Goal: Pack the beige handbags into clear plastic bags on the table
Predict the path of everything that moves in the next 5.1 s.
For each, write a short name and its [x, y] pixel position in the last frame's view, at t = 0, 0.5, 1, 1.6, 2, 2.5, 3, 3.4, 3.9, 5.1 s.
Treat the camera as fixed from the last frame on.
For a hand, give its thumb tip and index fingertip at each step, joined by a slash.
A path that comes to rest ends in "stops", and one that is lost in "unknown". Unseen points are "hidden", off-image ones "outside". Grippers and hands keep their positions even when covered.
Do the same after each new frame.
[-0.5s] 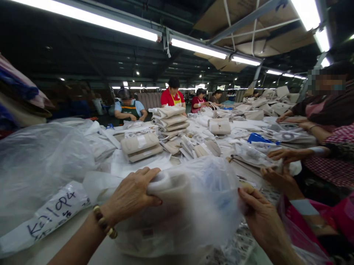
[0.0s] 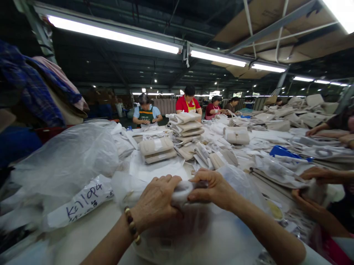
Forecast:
beige handbag in clear plastic bag: [174, 225] [177, 211] [169, 215] [164, 210] [167, 206] [178, 201] [181, 200] [176, 203] [179, 217] [175, 217]
left hand: [181, 213]/[179, 185] [180, 215]/[178, 187] [184, 217]/[179, 183] [152, 180]/[147, 184] [161, 172]/[154, 174] [184, 171]/[182, 178] [178, 164]/[174, 175] [180, 164]/[175, 174] [181, 200]/[176, 193] [171, 181]/[165, 179]
right hand: [186, 196]/[188, 187] [192, 180]/[194, 185] [188, 177]/[189, 185] [189, 177]/[189, 184] [190, 170]/[191, 176] [192, 170]/[192, 177] [184, 165]/[186, 168] [184, 192]/[186, 180] [185, 196]/[193, 189] [182, 180]/[187, 178]

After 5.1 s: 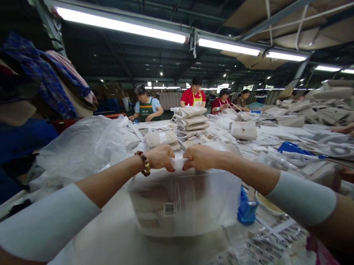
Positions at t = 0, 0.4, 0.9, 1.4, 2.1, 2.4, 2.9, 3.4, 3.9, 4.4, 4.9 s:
beige handbag in clear plastic bag: [177, 200] [176, 201] [176, 216] [176, 218] [177, 214] [177, 215] [177, 213] [177, 214] [175, 215] [177, 215] [178, 214]
left hand: [174, 169]/[169, 167] [163, 233]/[173, 220] unknown
right hand: [184, 168]/[189, 167] [193, 229]/[181, 218] [196, 264]/[186, 252] outside/[185, 253] outside/[185, 254] [214, 261]/[204, 254] [272, 254]/[259, 253] [231, 225]/[236, 234] outside/[194, 255] outside/[192, 255] [210, 263]/outside

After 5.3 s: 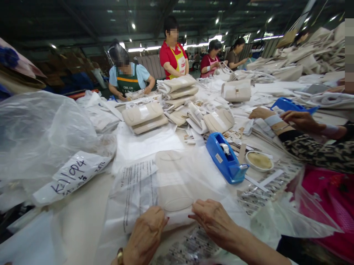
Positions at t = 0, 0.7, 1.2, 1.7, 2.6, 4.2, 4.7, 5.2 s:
left hand: [164, 217]/[164, 229] [166, 208]/[163, 218] [167, 205]/[164, 200] [166, 206]/[163, 200] [163, 203]/[164, 201] unknown
right hand: [190, 217]/[196, 219] [188, 205]/[192, 208] [190, 205]/[196, 207] [219, 192]/[219, 190] [248, 162]/[248, 166] [183, 214]/[187, 215] [185, 195]/[189, 186] [187, 220]/[173, 213]

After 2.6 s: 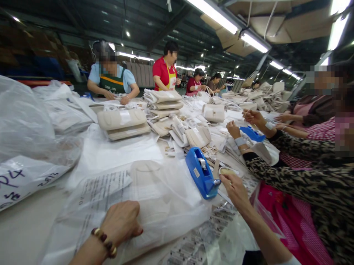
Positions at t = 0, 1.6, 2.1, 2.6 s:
right hand: [221, 178]/[221, 182] [155, 239]/[160, 240] [159, 214]/[165, 204] [158, 247]/[143, 239]

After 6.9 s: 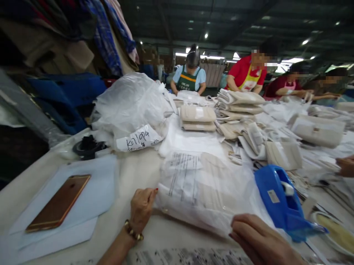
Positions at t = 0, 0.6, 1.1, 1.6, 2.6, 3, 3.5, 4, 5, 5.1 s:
beige handbag in clear plastic bag: [205, 193] [205, 183] [203, 183] [205, 187] stops
strip of clear tape: hidden hidden hidden [168, 203] [193, 228] [185, 221] [176, 222] [170, 226] [171, 232] [169, 224]
left hand: [157, 190]/[157, 196] [155, 188]/[156, 197] [154, 186]/[154, 195] [162, 204]/[167, 197] [188, 226]/[186, 237] [175, 232]/[181, 245] [166, 238]/[174, 248] [158, 248]/[170, 240] [158, 240]/[162, 250] [160, 232]/[161, 243]

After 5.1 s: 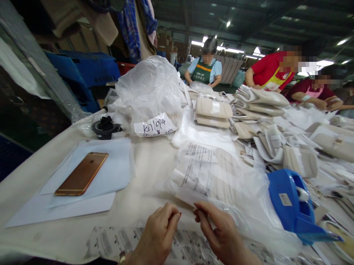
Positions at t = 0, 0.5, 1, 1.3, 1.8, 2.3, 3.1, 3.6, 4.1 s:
beige handbag in clear plastic bag: [217, 180] [217, 181] [218, 180] [218, 178] [218, 180] [217, 181] [215, 191] [194, 188] [193, 188]
strip of clear tape: [187, 208] [186, 191] [184, 181] [185, 180] hidden hidden hidden hidden hidden
left hand: [178, 214]/[178, 223] [178, 198]/[178, 205] [177, 183]/[177, 185] [176, 183]/[177, 185] [176, 182]/[175, 184] [170, 184]/[171, 186] [199, 193]/[195, 199] [178, 153]/[171, 143] [189, 154]/[187, 144]
right hand: [201, 215]/[193, 208] [198, 192]/[191, 192] [195, 181]/[190, 180] [194, 179]/[190, 180] [194, 176]/[191, 173] [198, 175]/[194, 171] [223, 154]/[224, 154] [235, 180]/[231, 178] [231, 185]/[229, 177]

